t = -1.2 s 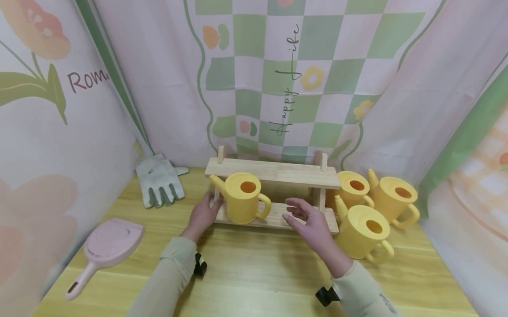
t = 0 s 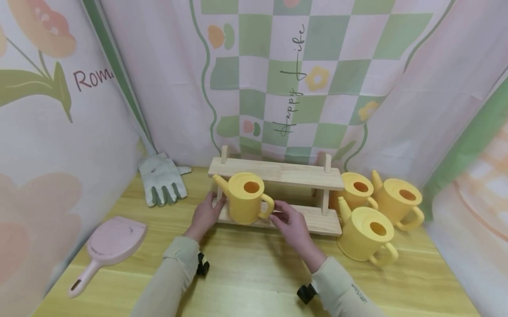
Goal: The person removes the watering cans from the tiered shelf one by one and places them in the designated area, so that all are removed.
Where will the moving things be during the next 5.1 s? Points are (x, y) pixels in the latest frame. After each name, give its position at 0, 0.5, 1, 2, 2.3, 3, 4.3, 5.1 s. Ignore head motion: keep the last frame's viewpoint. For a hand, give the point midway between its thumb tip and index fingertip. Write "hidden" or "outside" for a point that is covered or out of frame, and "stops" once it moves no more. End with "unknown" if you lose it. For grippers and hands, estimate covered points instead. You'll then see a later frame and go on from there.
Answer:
yellow watering can: (245, 199) (245, 199) (246, 199) (255, 198) (262, 199) (288, 197) (339, 199) (373, 196)
right hand: (279, 210) (278, 211) (278, 211) (290, 211) (299, 212) (325, 214) (381, 221) (416, 221)

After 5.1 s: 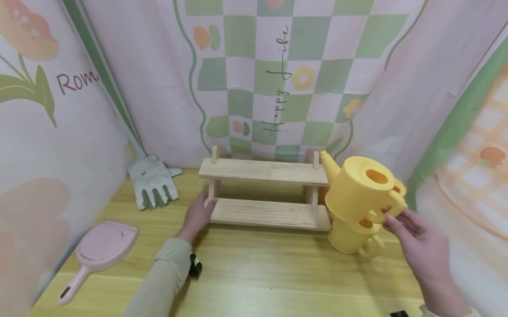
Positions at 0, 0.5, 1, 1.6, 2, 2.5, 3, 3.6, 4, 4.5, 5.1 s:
yellow watering can: (359, 190) (379, 191) (389, 194) (410, 197) (424, 206) (429, 221) (421, 230) (412, 232) (408, 233) (404, 237) (404, 236)
right hand: (399, 213) (419, 216) (430, 220) (452, 226) (466, 234) (469, 248) (462, 256) (450, 257) (444, 257) (441, 262) unknown

